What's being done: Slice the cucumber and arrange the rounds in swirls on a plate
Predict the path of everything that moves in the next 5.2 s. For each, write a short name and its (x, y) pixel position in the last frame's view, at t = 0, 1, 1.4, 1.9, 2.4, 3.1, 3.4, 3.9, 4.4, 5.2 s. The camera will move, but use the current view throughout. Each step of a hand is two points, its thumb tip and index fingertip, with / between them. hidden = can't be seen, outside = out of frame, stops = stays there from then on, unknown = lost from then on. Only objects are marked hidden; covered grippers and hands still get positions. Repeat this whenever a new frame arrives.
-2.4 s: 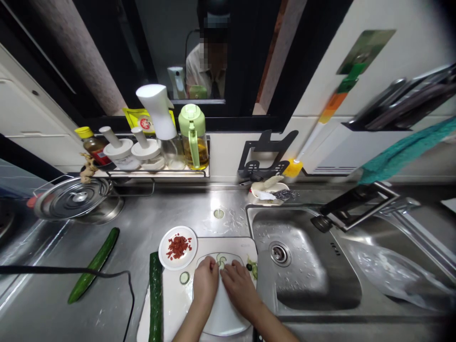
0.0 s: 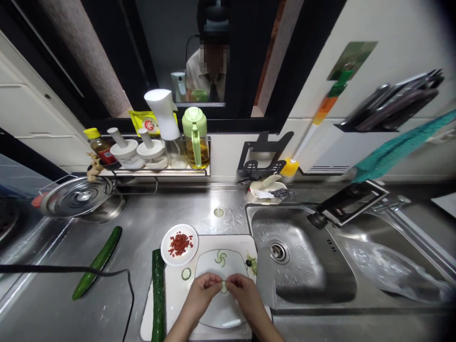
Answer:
thin cucumber slice: (224, 286) (235, 287) (239, 287) (240, 281) stops
thin cucumber slice: (186, 274) (186, 274) (186, 274) (186, 274) (186, 274) (186, 274) (186, 274) (186, 274) (186, 274) (220, 292)
left hand: (224, 281)/(221, 284) (233, 286)/(230, 284) (232, 285)/(235, 286) (233, 284)/(239, 284) (234, 283)/(240, 285) (235, 282)/(240, 285) (224, 282)/(227, 280) (184, 275)/(184, 271) (183, 276)/(186, 273) (220, 285)/(217, 288)
right hand: (228, 281)/(226, 285) (242, 285)/(240, 289) (248, 279)/(243, 282) (246, 273)/(243, 279) (252, 292)/(243, 280) (254, 300)/(243, 281) (248, 299)/(241, 281) (237, 302)/(231, 289) (233, 304)/(226, 291) (224, 290)/(222, 295)

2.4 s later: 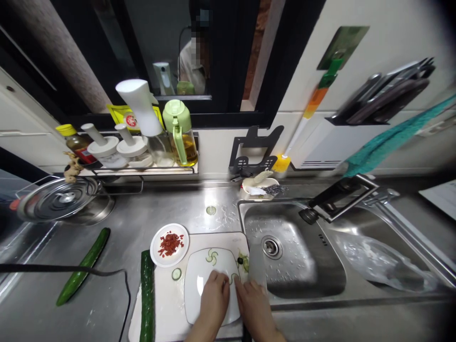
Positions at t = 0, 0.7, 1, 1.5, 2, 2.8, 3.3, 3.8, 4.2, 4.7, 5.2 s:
thin cucumber slice: (177, 274) (177, 274) (177, 274) (177, 274) (176, 274) (209, 292) (214, 299) (222, 301) (229, 291) (233, 280) (233, 279)
left hand: (225, 281)/(231, 283) (226, 280)/(231, 282) (214, 280)/(217, 279) (174, 275)/(175, 270) (173, 276)/(176, 273) (208, 285)/(207, 287) (216, 284)/(214, 303) (222, 295)/(218, 296) (227, 284)/(223, 285) (227, 274)/(229, 278) (226, 273)/(228, 277)
right hand: (242, 289)/(234, 277) (244, 298)/(234, 278) (239, 297)/(232, 279) (227, 299)/(221, 287) (223, 302)/(217, 289) (213, 289)/(211, 294) (217, 297)/(215, 301) (227, 298)/(225, 304) (234, 294)/(233, 293) (241, 285)/(237, 280) (240, 283)/(236, 280)

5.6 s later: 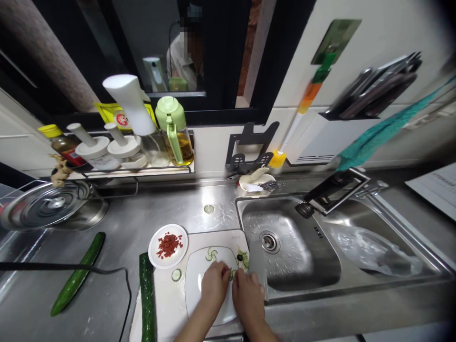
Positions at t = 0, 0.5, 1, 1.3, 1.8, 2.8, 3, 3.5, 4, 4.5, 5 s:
thin cucumber slice: (177, 275) (177, 275) (177, 275) (176, 274) (175, 275) (207, 291) (211, 293) (216, 298) (214, 307) stops
left hand: (227, 270)/(228, 274) (226, 270)/(228, 275) (178, 277)/(179, 273) (172, 278)/(174, 268) (172, 277)/(176, 277) (207, 274)/(209, 298) (212, 281)/(211, 294) (213, 287)/(212, 292) (209, 297)/(212, 299) (207, 297)/(212, 302) (208, 300)/(212, 309)
right hand: (237, 278)/(235, 278) (239, 283)/(235, 284) (234, 294)/(230, 297) (226, 298)/(222, 299) (224, 299)/(219, 301) (213, 287)/(211, 294) (213, 291)/(211, 298) (222, 298)/(220, 296) (222, 306)/(218, 310) (223, 321)/(215, 321) (222, 328)/(214, 321)

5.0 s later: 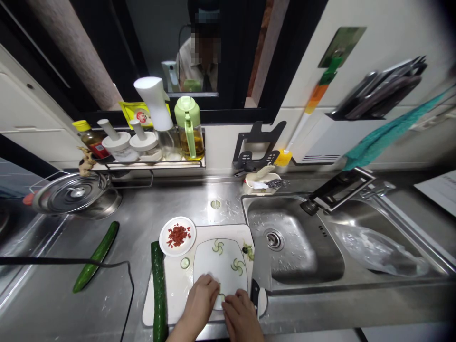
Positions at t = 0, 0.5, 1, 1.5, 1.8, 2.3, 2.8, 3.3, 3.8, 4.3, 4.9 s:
thin cucumber slice: (185, 263) (185, 263) (185, 263) (185, 263) (185, 262) (186, 262) (186, 263) (203, 274) (216, 275) (218, 280) (220, 291)
left hand: (216, 286)/(219, 294) (191, 270)/(193, 266) (183, 267)/(183, 260) (182, 267)/(183, 260) (182, 268)/(184, 261) (182, 267)/(185, 263) (184, 266)/(184, 267) (205, 271)/(199, 273) (213, 263)/(214, 274) (217, 275)/(213, 272) (214, 295)/(219, 299)
right hand: (228, 312)/(221, 305) (231, 309)/(223, 304) (233, 306)/(225, 301) (233, 304)/(224, 300) (232, 303)/(224, 300) (232, 302)/(225, 299) (232, 300)/(225, 297) (223, 281)/(218, 274) (221, 273)/(220, 276) (226, 277)/(222, 278) (226, 284)/(224, 289)

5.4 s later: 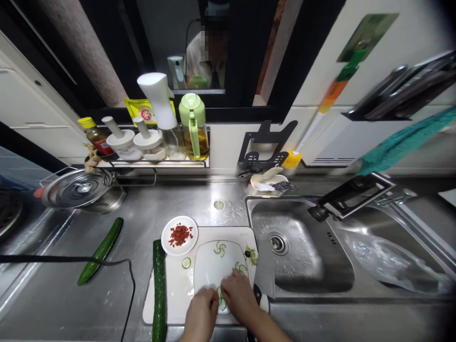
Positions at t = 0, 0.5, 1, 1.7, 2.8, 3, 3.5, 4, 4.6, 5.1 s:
thin cucumber slice: (186, 263) (186, 263) (186, 263) (187, 262) (206, 275) (207, 279) (206, 276) (203, 272) stops
left hand: (214, 298)/(219, 304) (214, 296)/(219, 303) (183, 268)/(183, 260) (183, 267)/(185, 260) (204, 268)/(204, 273) (207, 271)/(209, 278) (204, 272)/(202, 270) (195, 272)/(199, 275) (194, 272)/(194, 272) (194, 272)/(196, 271)
right hand: (225, 288)/(224, 293) (224, 289)/(224, 293) (228, 289)/(227, 294) (228, 293)/(228, 298) (213, 270)/(210, 274) (213, 275)/(210, 278) (214, 272)/(211, 276) (211, 264)/(208, 268) (208, 264)/(206, 268) (207, 264)/(206, 268)

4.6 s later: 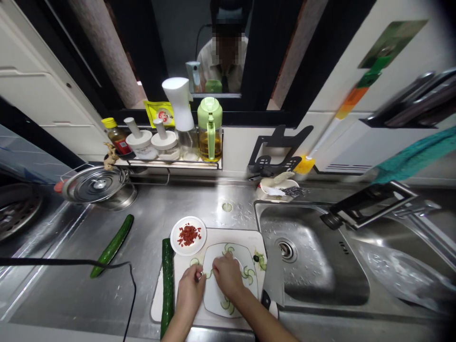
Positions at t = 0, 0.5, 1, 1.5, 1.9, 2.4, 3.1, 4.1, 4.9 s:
thin cucumber slice: (195, 261) (195, 261) (194, 263) (195, 263) (211, 273) stops
left hand: (202, 274)/(203, 274) (202, 274)/(205, 272) (191, 265)/(190, 260) (192, 263)/(194, 265) (209, 273)/(209, 272) (214, 264)/(214, 284) (214, 272)/(210, 274) (206, 268)/(208, 271) (205, 268)/(208, 272)
right hand: (216, 267)/(215, 271) (215, 267)/(214, 271) (221, 274)/(220, 279) (226, 282)/(223, 285) (218, 275)/(214, 269) (223, 276)/(220, 280) (222, 281)/(219, 279) (221, 279)/(218, 271) (220, 278)/(218, 272)

